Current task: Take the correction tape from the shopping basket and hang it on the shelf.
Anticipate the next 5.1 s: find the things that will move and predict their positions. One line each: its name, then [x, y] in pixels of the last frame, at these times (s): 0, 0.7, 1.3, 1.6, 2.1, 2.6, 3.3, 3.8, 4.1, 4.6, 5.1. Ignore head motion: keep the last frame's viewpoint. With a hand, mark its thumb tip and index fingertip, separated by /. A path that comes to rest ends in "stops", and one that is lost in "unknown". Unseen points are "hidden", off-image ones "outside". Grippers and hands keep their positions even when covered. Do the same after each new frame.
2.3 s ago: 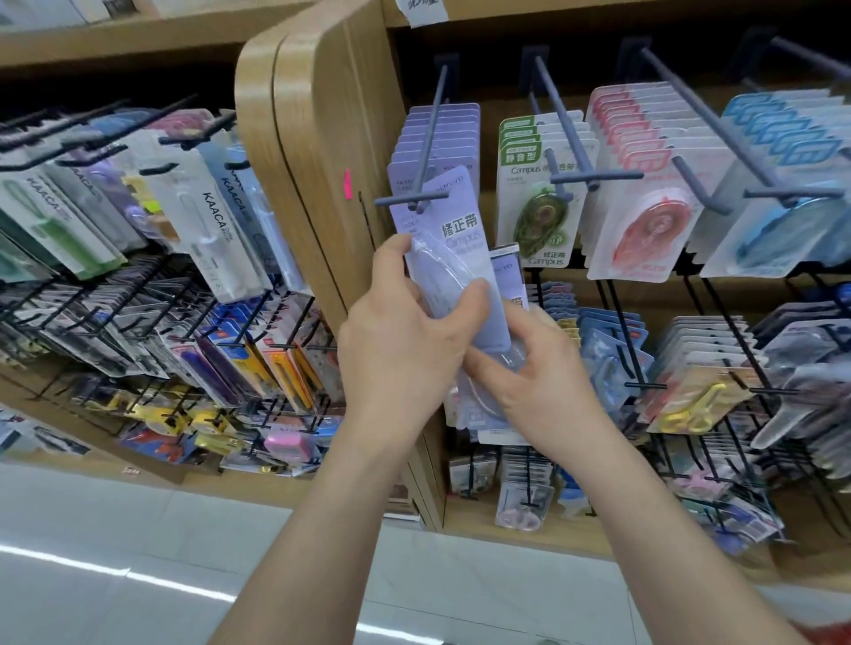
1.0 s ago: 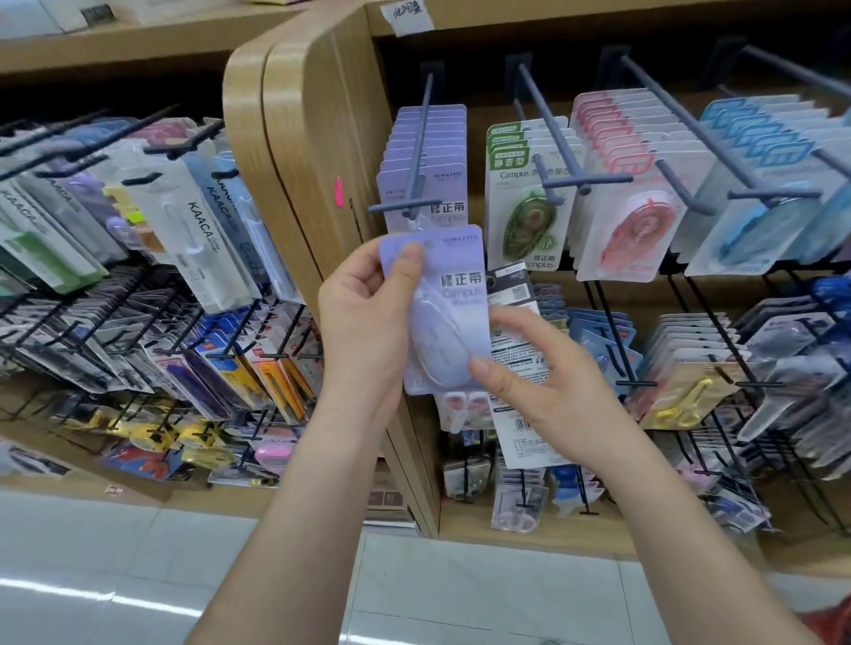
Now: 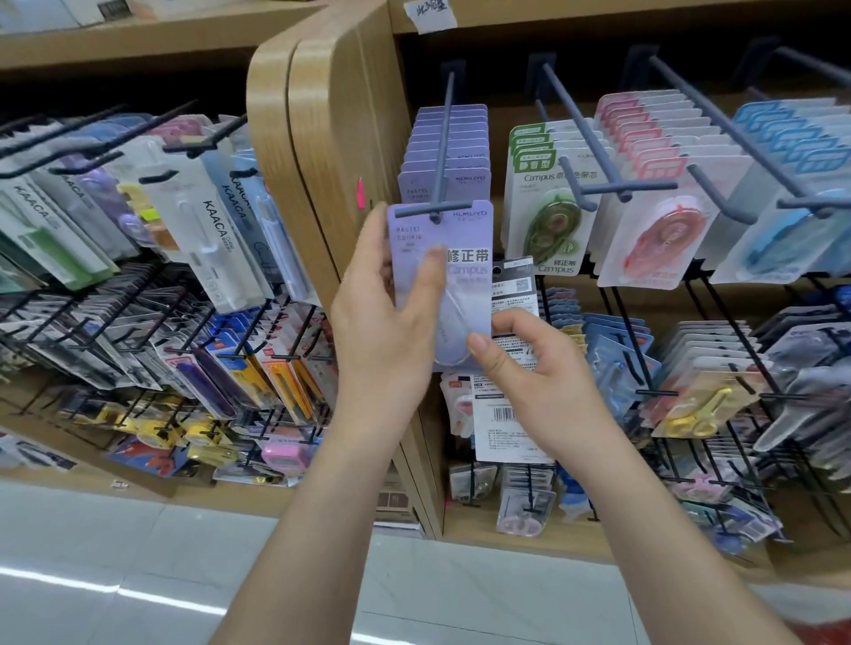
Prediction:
lavender Campus correction tape pack: [443, 286] [446, 226] [443, 243] [443, 243] [443, 243] [443, 243] [443, 243] [443, 243] [443, 243] hidden hidden
slim purple correction tape pack: [512, 366] [542, 335] [502, 333] [511, 347] [705, 375] outside outside outside outside outside hidden
left hand: [435, 246]/[418, 214] [472, 260]/[433, 216] [469, 299]/[484, 286] [471, 272]/[485, 278] [701, 314]/[738, 304] outside outside outside outside outside outside
right hand: [464, 334]/[462, 338] [529, 339]/[522, 289] [481, 379]/[510, 294] [531, 372]/[521, 367] [688, 412]/[686, 392] outside outside outside outside outside outside

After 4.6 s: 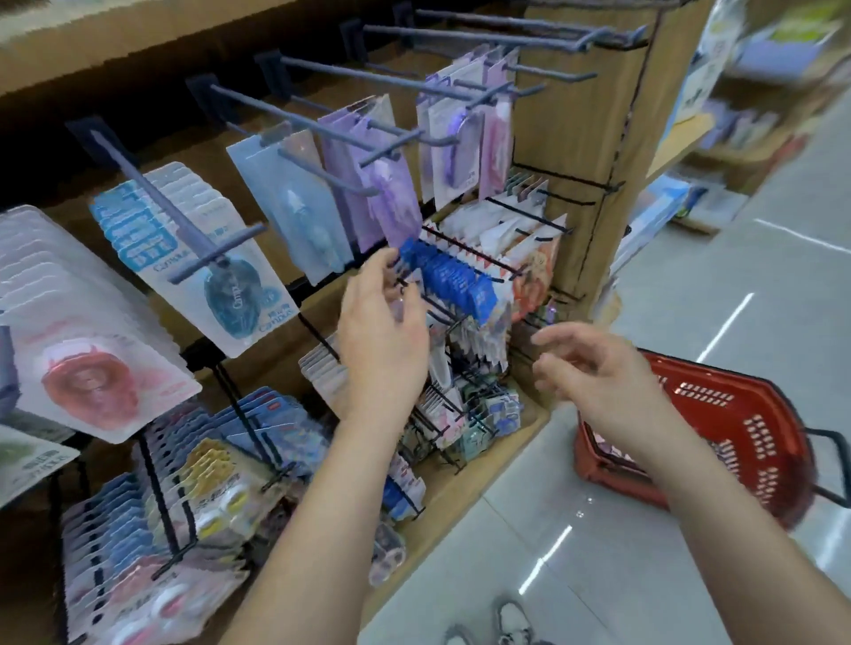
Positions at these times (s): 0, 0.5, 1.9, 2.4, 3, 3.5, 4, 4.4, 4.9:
green Campus correction tape pack: hidden hidden hidden [680, 428] [697, 463] [704, 453] [707, 462] [714, 471] [722, 461]
blue Campus correction tape pack: hidden hidden [717, 434] [717, 434] [717, 434] [717, 434] [717, 434] [723, 446] [694, 428]
blue Campus correction tape pack: hidden hidden [697, 480] [704, 470] [711, 457] [712, 439] [711, 451] [725, 465] [729, 454]
left hand: [407, 283]/[397, 250] [622, 454]/[639, 453] [700, 453]/[698, 452] [668, 433]/[670, 430] [695, 471]/[696, 450] [716, 448]/[701, 431] [707, 444]/[702, 440] [729, 435]/[726, 435] [689, 431]/[696, 415]
right hand: [538, 359]/[527, 347] [814, 552]/[795, 528] [691, 477]/[703, 452] [704, 463]/[717, 457] [696, 456]/[700, 449] [708, 439]/[714, 437] [707, 447]/[712, 446] [711, 460]/[729, 460] [722, 450]/[744, 442]

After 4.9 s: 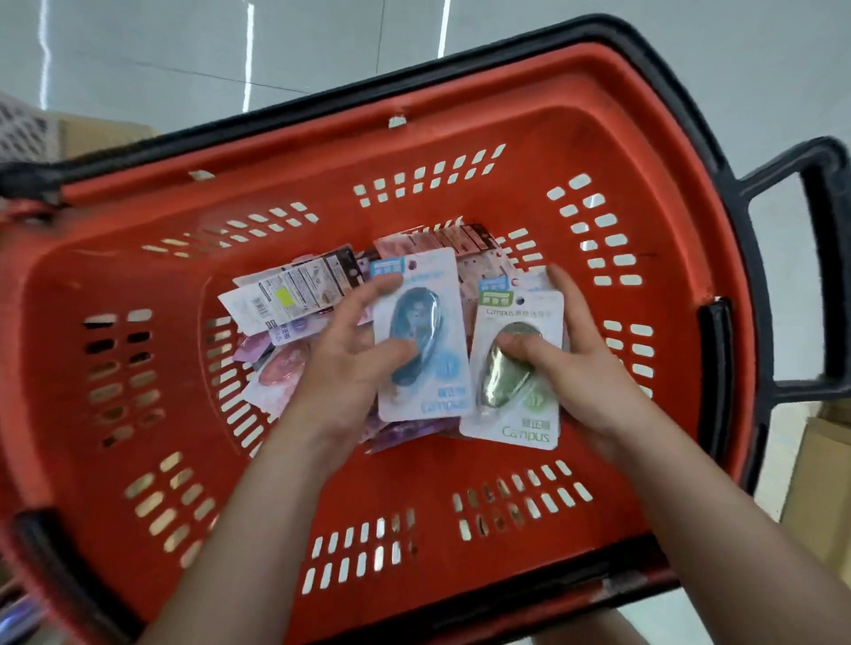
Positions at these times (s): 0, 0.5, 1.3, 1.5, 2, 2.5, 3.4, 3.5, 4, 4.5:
green Campus correction tape pack: [513, 368] [445, 578] hidden hidden hidden hidden hidden hidden hidden hidden
blue Campus correction tape pack: [420, 335] [344, 437] hidden hidden hidden hidden hidden hidden hidden hidden
left hand: [412, 345]/[410, 278] [379, 441]/[302, 295] unknown
right hand: [504, 342]/[544, 261] [367, 415]/[400, 218] unknown

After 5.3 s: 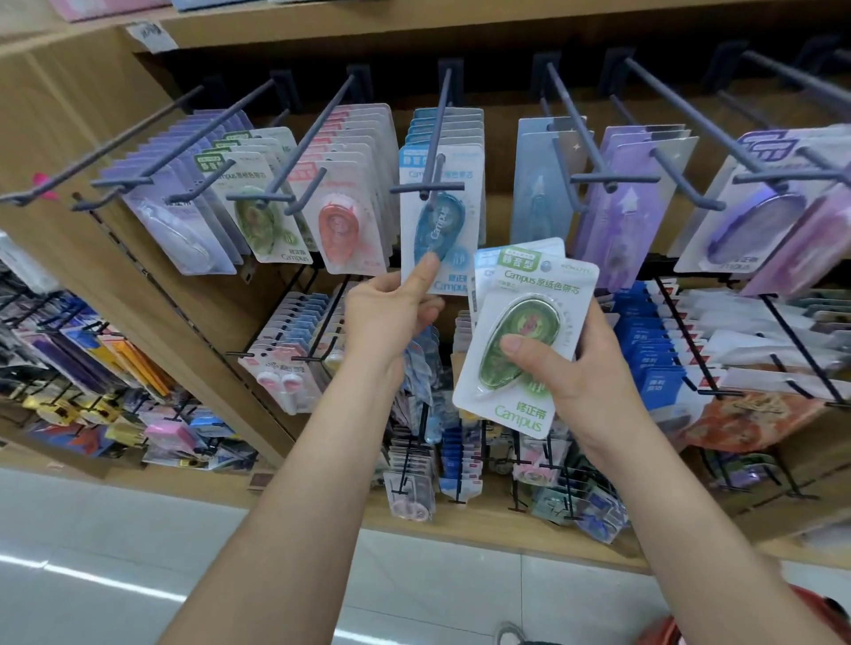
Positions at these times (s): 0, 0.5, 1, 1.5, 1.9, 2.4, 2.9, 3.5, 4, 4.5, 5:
green Campus correction tape pack: [524, 340] [506, 335] [407, 321] [440, 343] [337, 355] [199, 273] [205, 269] [200, 266] [228, 261] [259, 204] [259, 206]
blue Campus correction tape pack: [516, 306] [503, 343] [521, 331] [543, 335] [431, 339] [336, 334] [320, 330] [291, 331] [287, 325] [318, 319] [301, 331]
blue Campus correction tape pack: hidden [517, 389] [539, 388] [557, 406] [458, 405] [369, 401] [354, 395] [331, 392] [320, 387] [339, 388] [326, 404]
blue Campus correction tape pack: hidden hidden hidden hidden hidden [285, 351] [272, 347] [256, 350] [253, 350] [279, 326] hidden
left hand: [433, 256]/[425, 276] [484, 339]/[479, 326] [406, 329]/[414, 294] [457, 352]/[405, 260] [316, 295]/[335, 302] [157, 211]/[170, 220] [182, 218]/[184, 210] [167, 204]/[180, 208] [219, 279]/[193, 257] [243, 239]/[240, 234] [290, 286]/[310, 296]
right hand: [492, 348]/[520, 290] [508, 336]/[501, 294] [521, 358]/[528, 307] [538, 357]/[591, 268] [423, 372]/[433, 305] [327, 359]/[346, 309] [312, 357]/[333, 303] [286, 365]/[307, 297] [280, 354]/[312, 296] [309, 340]/[348, 292] [298, 427]/[321, 294]

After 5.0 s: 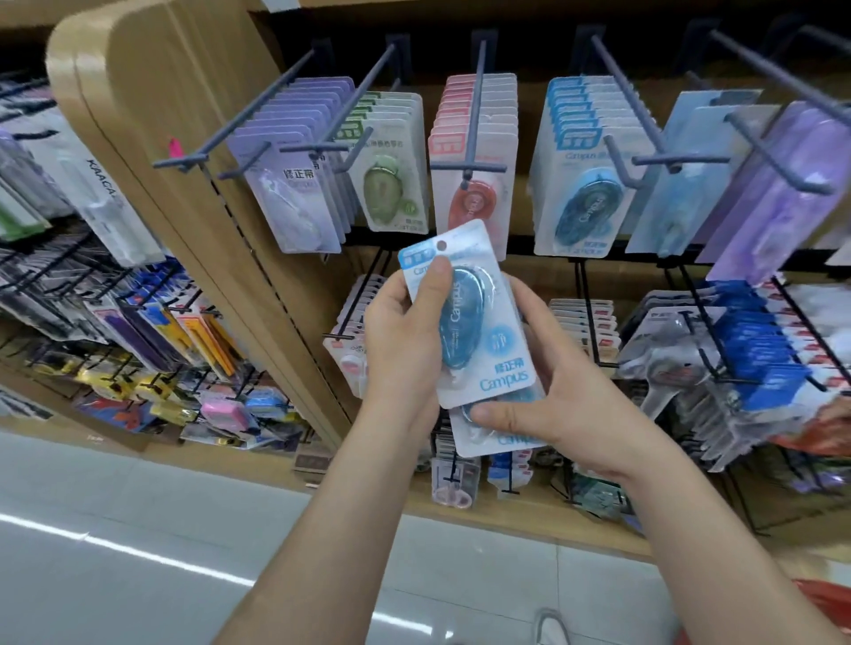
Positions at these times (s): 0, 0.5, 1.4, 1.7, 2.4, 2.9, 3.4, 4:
blue Campus correction tape pack: [467, 314] [558, 313] [628, 260] [597, 218] [616, 186] hidden hidden hidden
blue Campus correction tape pack: [495, 392] [623, 333] [683, 313] [700, 311] [644, 328] [627, 268] [627, 264] [590, 197]
blue Campus correction tape pack: hidden hidden hidden [666, 289] [709, 372] [672, 361] [655, 365] [709, 317]
left hand: [442, 266]/[456, 277] [561, 244]/[567, 247] [635, 276]/[611, 206] [601, 256]/[566, 195] [633, 254]/[633, 246] [629, 185]/[623, 170] [644, 248]/[609, 204] [607, 217]/[565, 194]
right hand: [465, 416]/[483, 275] [601, 352]/[604, 287] [648, 288]/[639, 309] [677, 311]/[698, 265] [651, 363]/[650, 293] [658, 324]/[628, 291] [647, 311]/[622, 290] [716, 319]/[705, 292]

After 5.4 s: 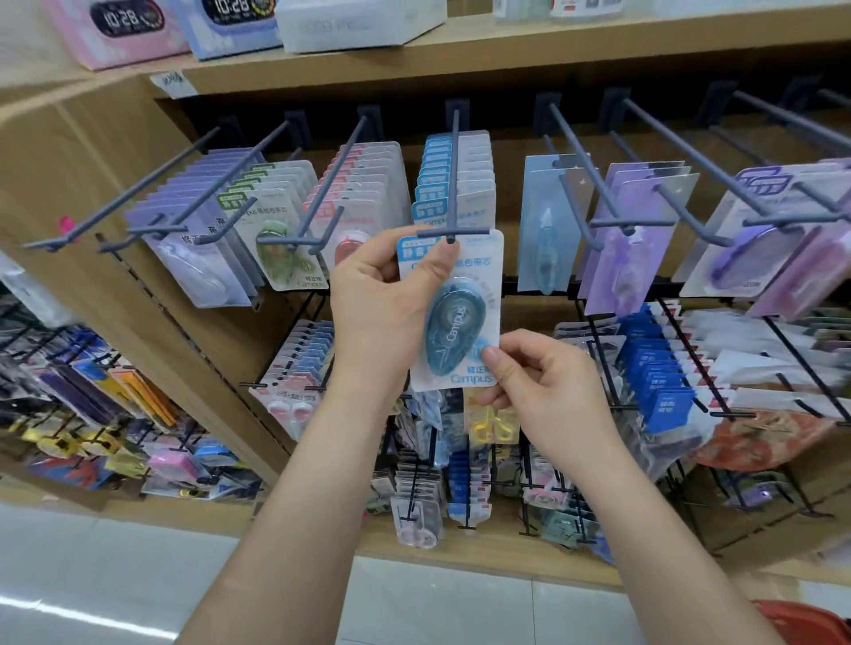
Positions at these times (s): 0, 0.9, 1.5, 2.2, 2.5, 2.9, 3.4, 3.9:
blue Campus correction tape pack: [453, 311] [457, 267] [451, 248] hidden hidden hidden hidden hidden
left hand: [447, 245]/[446, 234] [469, 284]/[439, 256] [485, 320]/[487, 303] outside outside outside outside outside
right hand: [485, 350]/[479, 366] [508, 332]/[495, 332] [620, 406]/[603, 404] outside outside outside outside outside

